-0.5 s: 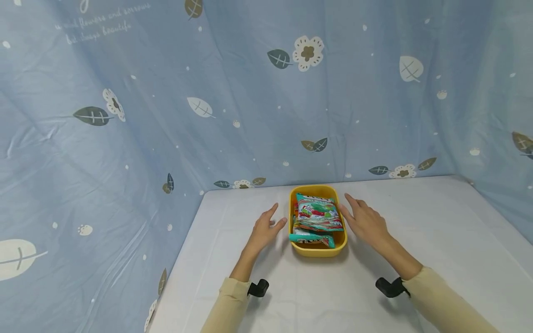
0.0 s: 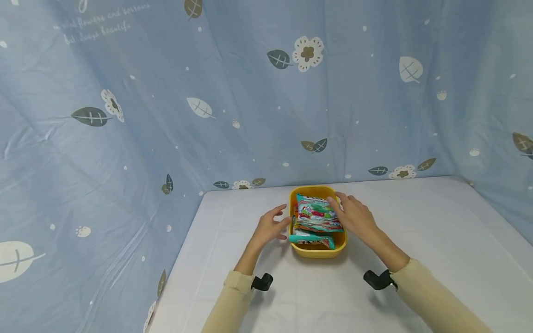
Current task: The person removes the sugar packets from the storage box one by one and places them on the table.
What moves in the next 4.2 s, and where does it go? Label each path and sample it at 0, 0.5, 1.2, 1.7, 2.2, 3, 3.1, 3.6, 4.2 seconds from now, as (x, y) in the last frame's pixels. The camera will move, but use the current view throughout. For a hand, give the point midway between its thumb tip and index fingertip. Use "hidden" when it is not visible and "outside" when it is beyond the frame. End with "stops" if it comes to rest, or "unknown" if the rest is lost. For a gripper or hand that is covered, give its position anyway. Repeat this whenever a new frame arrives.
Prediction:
right hand: (333, 197) (326, 198) (320, 207) (317, 210) (315, 208) (318, 205) (317, 204) (315, 202) (321, 201)

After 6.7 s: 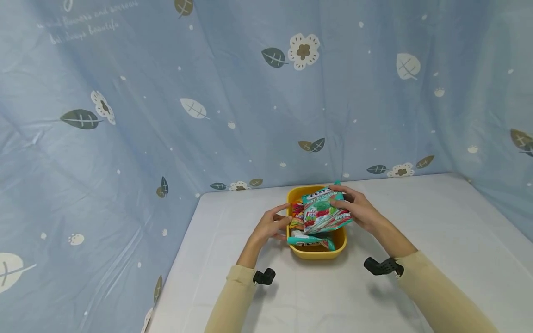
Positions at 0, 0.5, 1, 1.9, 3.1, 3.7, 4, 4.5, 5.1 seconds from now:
teal Fox's candy packet: (326, 211) (332, 207) (337, 202) (360, 195) (363, 206) (365, 210) (365, 213) stops
right hand: (331, 194) (337, 190) (344, 186) (371, 180) (378, 191) (378, 195) (378, 197) (378, 200) (378, 207)

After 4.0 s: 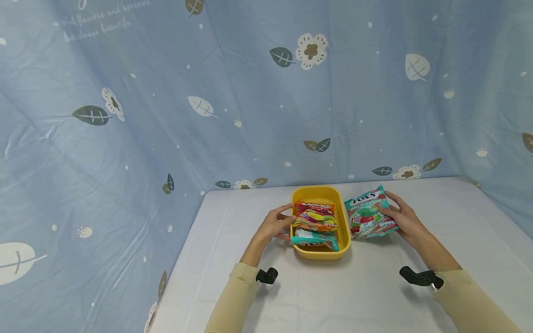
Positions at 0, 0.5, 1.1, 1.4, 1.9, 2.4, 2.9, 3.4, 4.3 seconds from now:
right hand: (383, 198) (384, 202) (383, 208) (383, 210) (381, 214) (380, 216) (377, 220) (371, 223) (354, 215)

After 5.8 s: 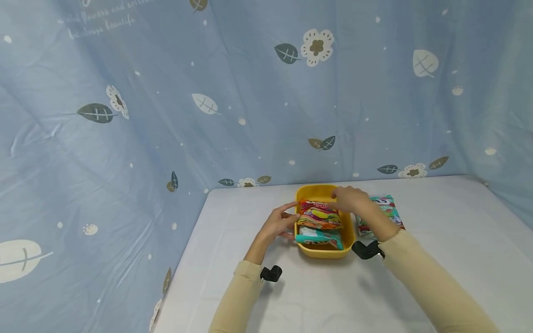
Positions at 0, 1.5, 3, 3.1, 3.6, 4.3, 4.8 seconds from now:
right hand: (330, 204) (324, 212) (319, 202) (320, 202) (321, 203) stops

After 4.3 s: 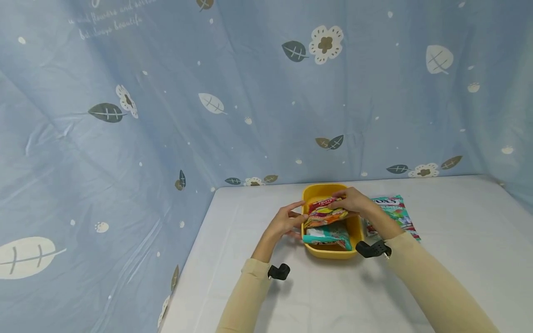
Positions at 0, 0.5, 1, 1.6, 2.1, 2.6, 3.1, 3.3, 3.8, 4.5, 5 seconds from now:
orange and red Fox's fruits candy packet: (326, 212) (327, 211) (327, 210) (327, 209) (327, 206) (330, 203) (336, 201) (339, 200) (344, 197) (351, 196) (355, 196)
right hand: (330, 201) (331, 200) (334, 196) (333, 194) (332, 192) (335, 186) (341, 184) (344, 184) (350, 182) (357, 180) (361, 181)

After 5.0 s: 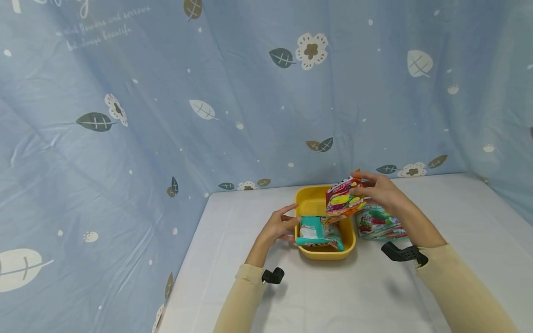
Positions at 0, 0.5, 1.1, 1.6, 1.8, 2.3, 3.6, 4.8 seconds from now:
orange and red Fox's fruits candy packet: (345, 197) (348, 197) (351, 196) (354, 195) (356, 195) (364, 194) (386, 192) (416, 197)
right hand: (351, 182) (354, 181) (359, 180) (364, 180) (367, 180) (375, 181) (399, 177) (433, 183)

